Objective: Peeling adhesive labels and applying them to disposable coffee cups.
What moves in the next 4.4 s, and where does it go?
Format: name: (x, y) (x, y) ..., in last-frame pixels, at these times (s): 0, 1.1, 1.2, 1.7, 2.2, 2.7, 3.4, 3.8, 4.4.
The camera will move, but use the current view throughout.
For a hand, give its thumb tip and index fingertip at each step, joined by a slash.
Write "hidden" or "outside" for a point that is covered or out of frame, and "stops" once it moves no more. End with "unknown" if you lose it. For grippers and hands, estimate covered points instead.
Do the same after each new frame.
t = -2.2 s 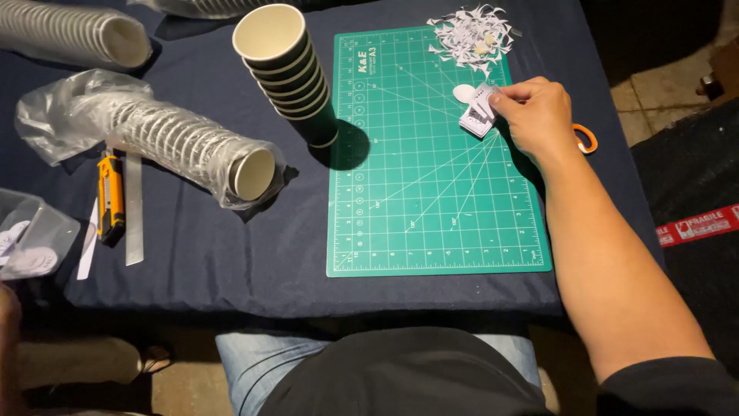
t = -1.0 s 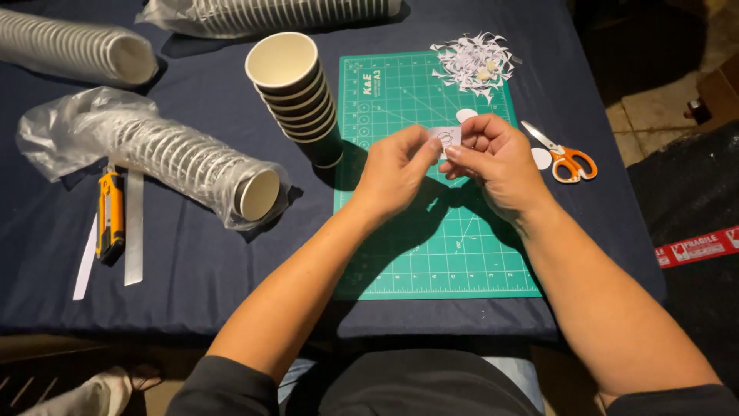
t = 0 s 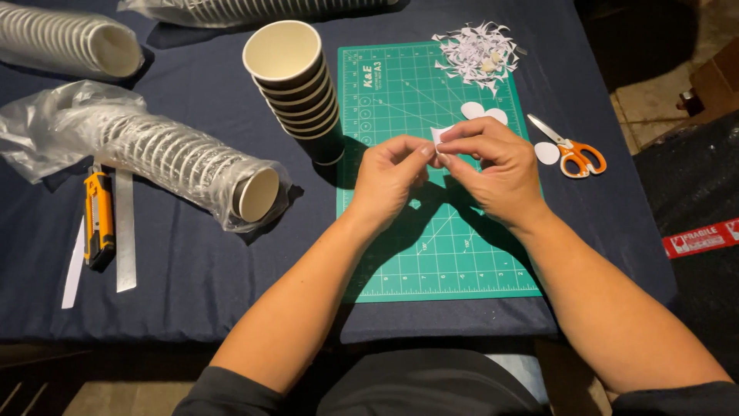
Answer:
square MC logo label: (442, 138) (444, 135) (444, 135) (444, 134) (443, 134) (444, 147) (425, 142) (443, 147) (475, 84)
left hand: (433, 147)/(440, 151) (439, 155)/(443, 151) (439, 155)/(443, 150) (439, 155)/(443, 150) (437, 156)/(438, 151) (435, 161)/(438, 155) (424, 146)/(432, 151) (421, 156)/(419, 141) (355, 113)/(291, 95)
right hand: (440, 156)/(438, 151) (446, 152)/(442, 150) (446, 152)/(441, 149) (447, 153)/(444, 149) (442, 155)/(440, 148) (456, 142)/(452, 142) (436, 157)/(433, 155) (455, 138)/(458, 135) (477, 123)/(493, 91)

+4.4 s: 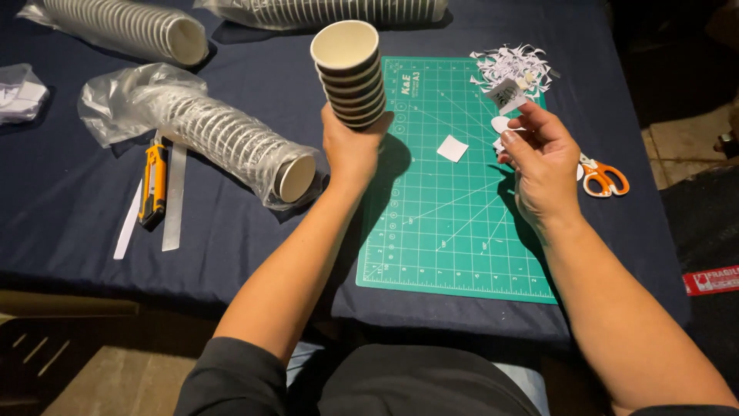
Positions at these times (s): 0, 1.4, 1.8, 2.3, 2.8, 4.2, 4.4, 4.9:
stack of black paper cups: (352, 83) (441, 89) (455, 99) (456, 98) (455, 98) (470, 101) (456, 94) (478, 107)
black paper cup: hidden (441, 149) (447, 154) (448, 154) (448, 156) (457, 163) (446, 155) (458, 168)
black paper cup: hidden (440, 105) (452, 113) (452, 112) (451, 114) (464, 118) (452, 109) (468, 128)
square MC logo label: (506, 96) (488, 142) (455, 160) (457, 161) (457, 161) (460, 164) (447, 156) (465, 167)
left hand: (391, 113)/(335, 93) (422, 108)/(445, 129) (423, 112)/(448, 141) (430, 121)/(452, 139) (428, 124)/(451, 136) (435, 125)/(458, 134) (424, 113)/(455, 131) (454, 133)/(462, 125)
right hand: (504, 132)/(522, 104) (501, 138)/(510, 133) (465, 157)/(476, 153) (465, 155)/(474, 152) (464, 156)/(474, 153) (467, 144)/(479, 128) (448, 165)/(465, 127) (442, 172)/(454, 142)

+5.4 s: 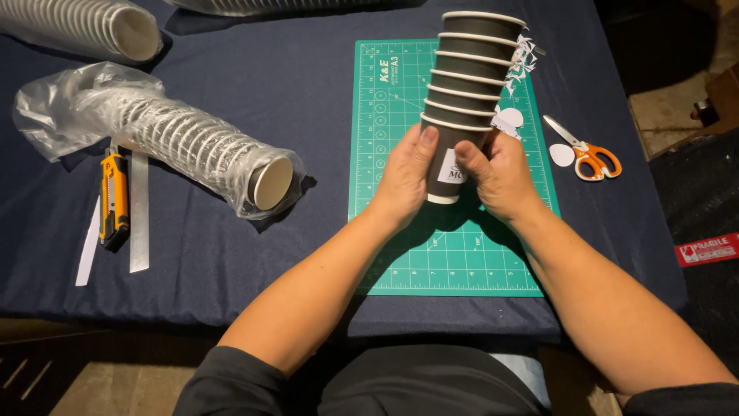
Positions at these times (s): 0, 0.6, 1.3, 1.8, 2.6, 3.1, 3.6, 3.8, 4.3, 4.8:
stack of black paper cups: (466, 92) (445, 82) (573, 80) (451, 202) (401, 95) (397, 90) stops
black paper cup: (447, 162) (436, 152) (469, 203) (378, 99) (404, 53) stops
black paper cup: (457, 117) (441, 104) (531, 130) (476, 239) (398, 152) (392, 142) stops
square MC logo label: (454, 168) (434, 153) (465, 206) (385, 97) hidden hidden hidden hidden hidden hidden
square MC logo label: hidden hidden hidden hidden (496, 129) (495, 123) (454, 149) (453, 154) (459, 140) (461, 140)
left hand: (433, 125)/(453, 124) (419, 118)/(445, 119) (485, 203)/(478, 191) (372, 84)/(365, 85) (416, 108)/(361, 19) (419, 127)/(397, 92) (440, 154)/(442, 156) (439, 156)/(442, 159) (446, 156)/(448, 150) (447, 161)/(449, 155)
right hand: (448, 138)/(453, 143) (474, 127)/(470, 152) (588, 89)/(540, 91) (446, 209)/(427, 186) (498, 131)/(500, 119) (507, 118)/(494, 104) (450, 159)/(456, 151) (446, 166)/(449, 156) (453, 157)/(454, 150) (455, 157)/(454, 154)

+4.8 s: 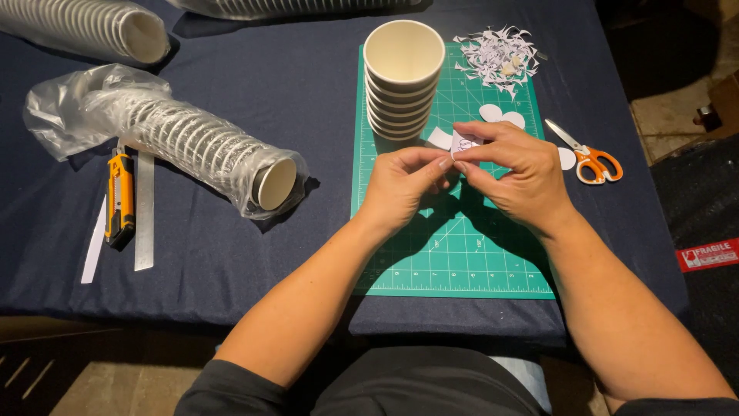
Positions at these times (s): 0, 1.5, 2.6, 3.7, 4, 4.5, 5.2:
stack of black paper cups: (401, 92) (401, 92) (401, 92) (401, 92) (401, 92) (402, 77) (462, 81)
black paper cup: (404, 53) (404, 53) (404, 53) (404, 53) (404, 53) (400, 13) (477, 15)
black paper cup: (396, 143) (396, 143) (396, 143) (396, 143) (396, 143) (408, 142) (446, 146)
square MC logo label: (464, 143) (462, 146) (450, 151) (451, 152) (462, 145) (508, 90) (538, 63)
left hand: (450, 163)/(452, 158) (451, 164)/(455, 157) (448, 167)/(450, 160) (443, 158)/(446, 163) (425, 151)/(429, 153) (437, 124)/(399, 94) (429, 119)/(436, 102)
right hand: (458, 159)/(457, 157) (461, 160)/(456, 163) (449, 166)/(451, 158) (468, 150)/(470, 142) (474, 142)/(477, 142) (512, 116)/(520, 97) (447, 155)/(540, 88)

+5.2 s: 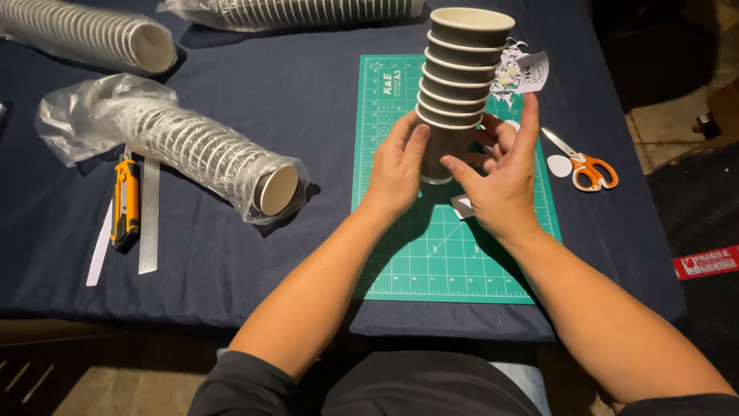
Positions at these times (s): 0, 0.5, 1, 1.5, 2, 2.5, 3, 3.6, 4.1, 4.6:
stack of black paper cups: (457, 90) (432, 91) (419, 91) (441, 94) (420, 94) (422, 96) (422, 96) (424, 96) (433, 102) (448, 108)
black paper cup: (471, 28) (434, 25) (418, 26) (444, 33) (417, 35) (421, 38) (422, 38) (423, 34) (437, 35) (456, 48)
black paper cup: (442, 153) (428, 157) (421, 157) (434, 156) (422, 153) (423, 155) (423, 156) (425, 158) (427, 163) (434, 171)
square MC logo label: (530, 73) (510, 79) (520, 79) (516, 77) (452, 152) (443, 156) (444, 157) (437, 157) (434, 163) (443, 172)
left hand: (425, 127)/(432, 110) (410, 112)/(433, 123) (441, 129)/(422, 108) (422, 124)/(428, 120) (400, 114)/(415, 138) (397, 118)/(418, 144) (397, 118)/(417, 144) (390, 115)/(431, 141) (400, 118)/(440, 141) (416, 119)/(440, 143)
right hand: (443, 161)/(533, 97) (439, 167)/(515, 102) (441, 169)/(525, 102) (437, 168)/(522, 103) (454, 153)/(462, 151) (446, 154)/(451, 156) (446, 154)/(451, 156) (442, 152)/(465, 137) (435, 161)/(450, 134) (427, 189)/(444, 146)

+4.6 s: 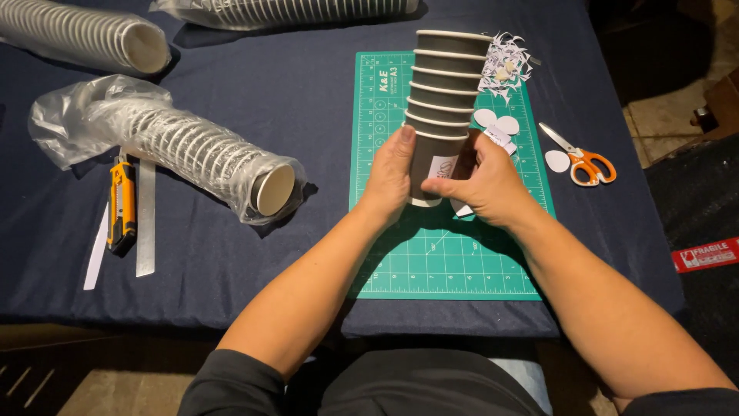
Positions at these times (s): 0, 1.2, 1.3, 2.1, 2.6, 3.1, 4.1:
stack of black paper cups: (445, 104) (547, 87) (569, 81) (436, 189) (388, 109) stops
black paper cup: (453, 43) (583, 24) (622, 11) hidden hidden hidden hidden
black paper cup: (432, 168) (464, 201) (455, 194) (392, 106) (388, 80) stops
square MC logo label: (441, 169) (469, 210) (461, 204) (407, 112) hidden hidden hidden
square MC logo label: hidden hidden hidden hidden (500, 130) (500, 129) (463, 150)
left hand: (413, 116)/(438, 140) (484, 213)/(477, 188) (470, 198)/(470, 177) (397, 110)/(383, 92) (408, 136)/(338, 63) (396, 135)/(325, 75) (453, 156)/(457, 156)
right hand: (425, 187)/(441, 142) (546, 97)/(503, 91) (585, 86)/(533, 78) (425, 200)/(413, 174) (495, 137)/(504, 119) (512, 121)/(512, 121) (452, 165)/(456, 157)

